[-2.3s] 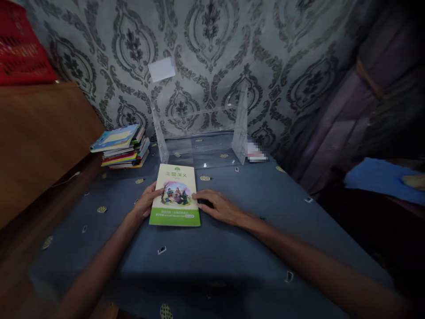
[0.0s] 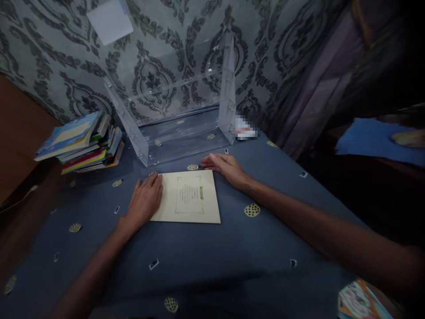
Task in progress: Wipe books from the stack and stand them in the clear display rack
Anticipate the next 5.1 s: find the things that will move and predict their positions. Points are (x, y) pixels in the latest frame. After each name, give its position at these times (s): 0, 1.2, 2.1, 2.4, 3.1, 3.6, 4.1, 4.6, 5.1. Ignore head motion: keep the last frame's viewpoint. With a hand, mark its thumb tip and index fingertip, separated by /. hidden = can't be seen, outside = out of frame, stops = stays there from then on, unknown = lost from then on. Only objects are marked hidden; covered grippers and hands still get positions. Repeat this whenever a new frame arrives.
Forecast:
green and cream illustrated book: (183, 196) (182, 193) (179, 204) (179, 204) (179, 206) (195, 192) (200, 199) (195, 200) (192, 203)
left hand: (161, 186)/(165, 177) (203, 167)/(201, 171) (215, 194)/(206, 192) (214, 191)/(204, 194) (206, 200)/(203, 196) (167, 195)/(168, 184) (165, 201)/(165, 193) (150, 194)/(155, 184) (157, 193)/(159, 182)
right hand: (206, 152)/(202, 162) (212, 158)/(209, 169) (206, 166)/(204, 176) (207, 165)/(205, 176) (206, 184)/(200, 177) (217, 164)/(213, 166) (168, 179)/(174, 178) (160, 173)/(164, 179) (154, 166)/(165, 175)

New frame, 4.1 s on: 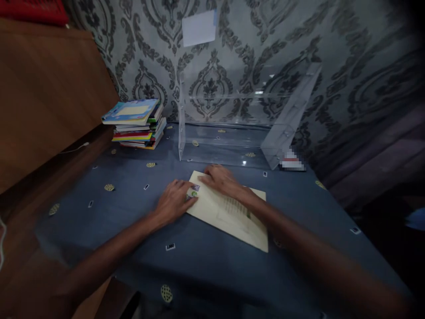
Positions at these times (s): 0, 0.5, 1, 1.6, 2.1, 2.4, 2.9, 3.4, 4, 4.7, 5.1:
green and cream illustrated book: (227, 207) (223, 207) (221, 208) (222, 206) (223, 208) (225, 208) (227, 208) (247, 167) (225, 193) stops
left hand: (194, 196)/(195, 189) (181, 184)/(188, 177) (187, 186)/(191, 177) (188, 185)/(189, 176) (189, 184)/(191, 181) (202, 203)/(201, 190) (216, 232)/(222, 212) (213, 170)/(208, 178) (216, 188)/(205, 185) (208, 179)/(210, 169) (206, 179)/(209, 171)
right hand: (200, 177)/(205, 179) (195, 169)/(195, 176) (198, 160)/(201, 173) (192, 172)/(194, 180) (211, 183)/(204, 180) (245, 189)/(237, 185) (247, 188)/(240, 189) (291, 172)/(260, 177) (234, 189)/(238, 187) (239, 181)/(237, 171) (226, 181)/(221, 171)

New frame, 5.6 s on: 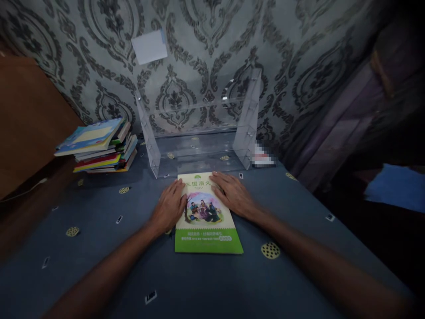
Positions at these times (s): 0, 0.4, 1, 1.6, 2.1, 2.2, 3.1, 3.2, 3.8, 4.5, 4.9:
green and cream illustrated book: (205, 209) (204, 209) (199, 210) (197, 208) (198, 209) (199, 209) (192, 224) (192, 224) (189, 221) (189, 216) (187, 214)
left hand: (184, 194)/(186, 184) (184, 194)/(187, 184) (182, 194)/(186, 184) (209, 187)/(214, 179) (222, 206)/(227, 195) (223, 215)/(229, 201) (209, 204)/(214, 198) (208, 201)/(214, 196) (210, 252)/(211, 221) (197, 191)/(196, 180) (208, 196)/(218, 189)
right hand: (213, 186)/(207, 178) (214, 186)/(207, 178) (208, 194)/(203, 185) (222, 179)/(212, 174) (224, 178)/(214, 173) (224, 179)/(214, 173) (221, 178)/(217, 184) (221, 179)/(217, 184) (220, 179)/(217, 186) (221, 178)/(216, 182) (221, 177)/(217, 183)

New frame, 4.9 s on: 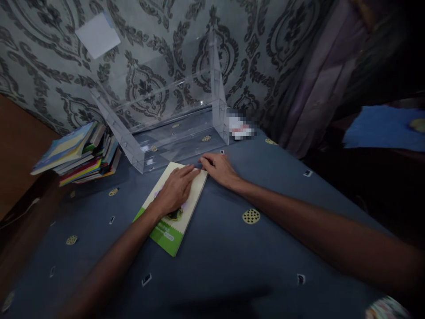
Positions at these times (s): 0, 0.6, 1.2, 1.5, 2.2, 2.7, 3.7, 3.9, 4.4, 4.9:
green and cream illustrated book: (173, 202) (173, 202) (174, 201) (170, 201) (162, 205) (169, 203) (178, 211) (178, 210) (178, 210) (171, 196)
left hand: (190, 180)/(200, 172) (195, 186)/(206, 180) (182, 190)/(190, 181) (181, 190)/(189, 182) (163, 185)/(169, 180) (161, 180)/(168, 177) (166, 184)/(167, 179) (166, 183)/(165, 179) (165, 180)/(163, 177) (150, 171)/(152, 167)
right hand: (201, 159)/(199, 166) (201, 159)/(198, 166) (187, 194)/(190, 201) (163, 272)/(171, 277) (142, 248)/(135, 251) (182, 213)/(175, 213) (191, 194)/(186, 185) (192, 194)/(187, 185) (192, 193)/(191, 177) (184, 192)/(184, 182)

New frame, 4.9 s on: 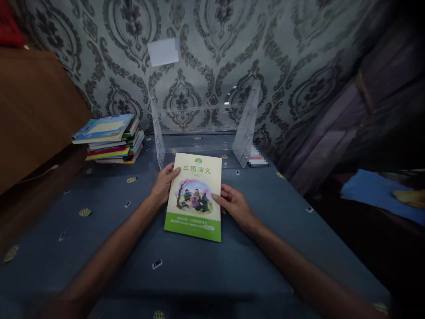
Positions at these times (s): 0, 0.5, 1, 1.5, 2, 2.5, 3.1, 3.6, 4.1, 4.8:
green and cream illustrated book: (195, 196) (195, 198) (200, 204) (201, 205) (201, 206) stops
left hand: (185, 169)/(183, 166) (192, 181)/(188, 171) (179, 178)/(179, 172) (182, 182)/(187, 179) (183, 182)/(188, 179) (183, 184)/(192, 179) (206, 183)/(220, 179) (207, 184)/(219, 180) stops
right hand: (210, 195)/(206, 187) (210, 194)/(209, 192) (214, 196)/(212, 191) (216, 187)/(212, 180) (212, 181)/(209, 173) (221, 178)/(211, 173) stops

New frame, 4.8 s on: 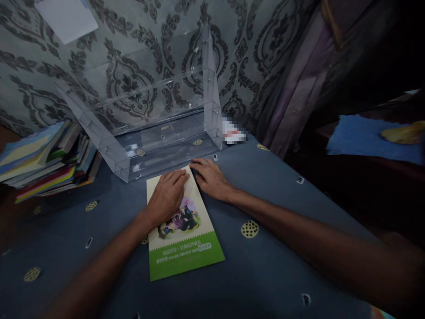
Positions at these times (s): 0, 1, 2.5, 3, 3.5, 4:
left hand: (183, 185)/(192, 178) (182, 185)/(192, 178) (202, 268)/(219, 260) (163, 201)/(166, 189) (154, 194)/(156, 182) (153, 195)/(156, 183)

